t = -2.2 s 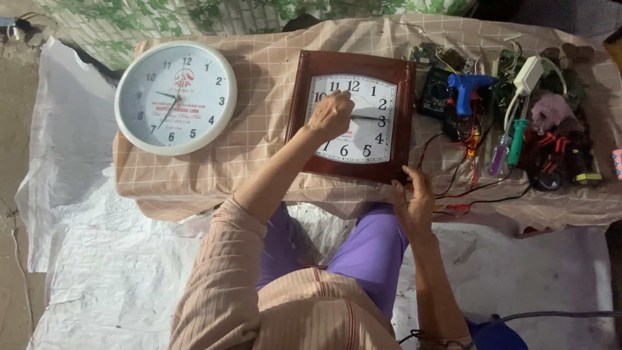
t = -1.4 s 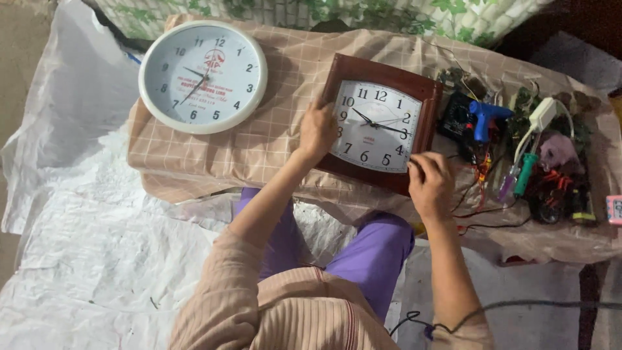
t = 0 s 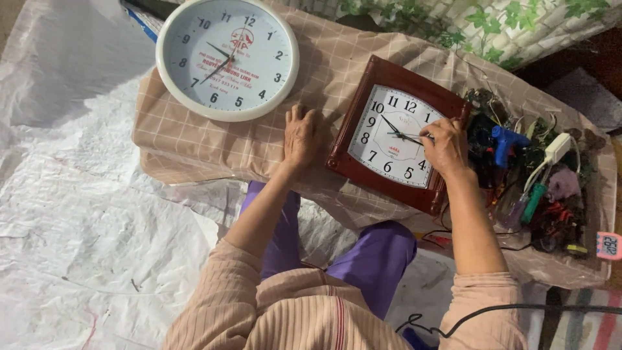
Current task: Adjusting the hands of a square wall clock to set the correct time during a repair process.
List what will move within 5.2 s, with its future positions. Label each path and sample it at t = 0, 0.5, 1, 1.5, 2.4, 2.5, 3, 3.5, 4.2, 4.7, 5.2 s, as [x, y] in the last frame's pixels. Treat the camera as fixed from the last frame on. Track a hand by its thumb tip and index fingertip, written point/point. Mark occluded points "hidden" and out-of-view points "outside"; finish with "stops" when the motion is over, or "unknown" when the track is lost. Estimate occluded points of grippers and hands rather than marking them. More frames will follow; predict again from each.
right hand: [422, 140]/[421, 135] [406, 136]/[405, 132] [404, 133]/[406, 132] [411, 129]/[415, 130] [405, 134]/[407, 135] stops

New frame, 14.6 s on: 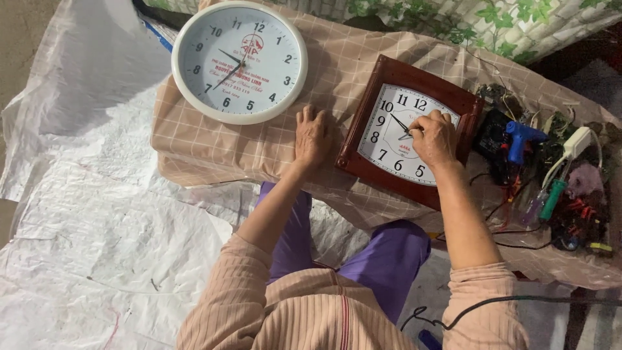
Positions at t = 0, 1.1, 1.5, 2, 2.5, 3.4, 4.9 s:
right hand: [412, 132]/[413, 129] [442, 180]/[458, 171] [430, 141]/[433, 134] [429, 136]/[426, 128] [427, 134]/[424, 126] [413, 130]/[415, 132] [414, 133]/[414, 131]

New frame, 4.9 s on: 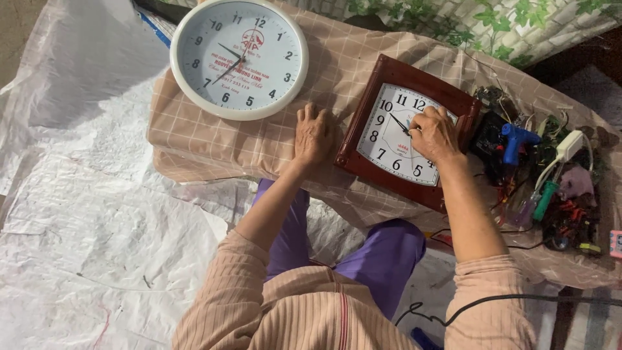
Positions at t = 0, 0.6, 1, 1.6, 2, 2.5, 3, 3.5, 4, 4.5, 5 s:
right hand: [413, 132]/[413, 130] [416, 130]/[413, 129] [414, 133]/[413, 130] [412, 132]/[413, 131] [413, 133]/[413, 131] [413, 132]/[413, 129] [425, 122]/[423, 121] [414, 134]/[413, 131] [413, 132]/[413, 129] [442, 133]/[441, 128] [449, 165]/[465, 149]

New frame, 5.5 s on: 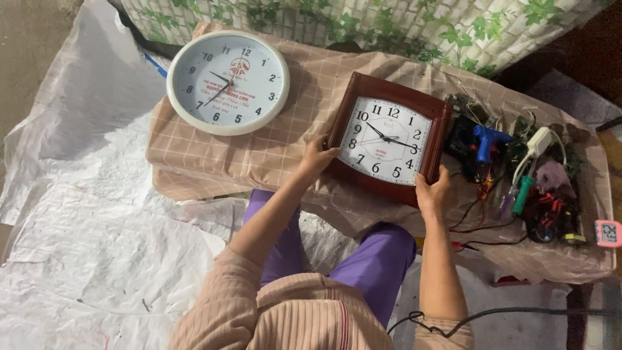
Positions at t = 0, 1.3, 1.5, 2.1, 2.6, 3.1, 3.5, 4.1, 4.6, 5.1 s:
square wall clock with brown frame: [387, 138] [361, 119] [364, 113] [381, 135] [378, 135] [376, 134] [376, 135] [380, 134] stops
left hand: [339, 151]/[334, 138] [298, 151]/[291, 129] [299, 151]/[292, 129] [329, 159]/[324, 139] [328, 155]/[322, 135] [329, 155]/[322, 135] [327, 155]/[321, 135] [327, 155]/[321, 136] [329, 156]/[321, 136] [332, 157]/[324, 137]
right hand: [419, 174]/[444, 166] [386, 165]/[408, 150] [389, 165]/[413, 148] [411, 175]/[435, 163] [380, 141]/[380, 135] [376, 137]/[376, 134] [377, 136]/[379, 135] [382, 137]/[381, 133] [381, 135]/[383, 135] [385, 137]/[386, 134]

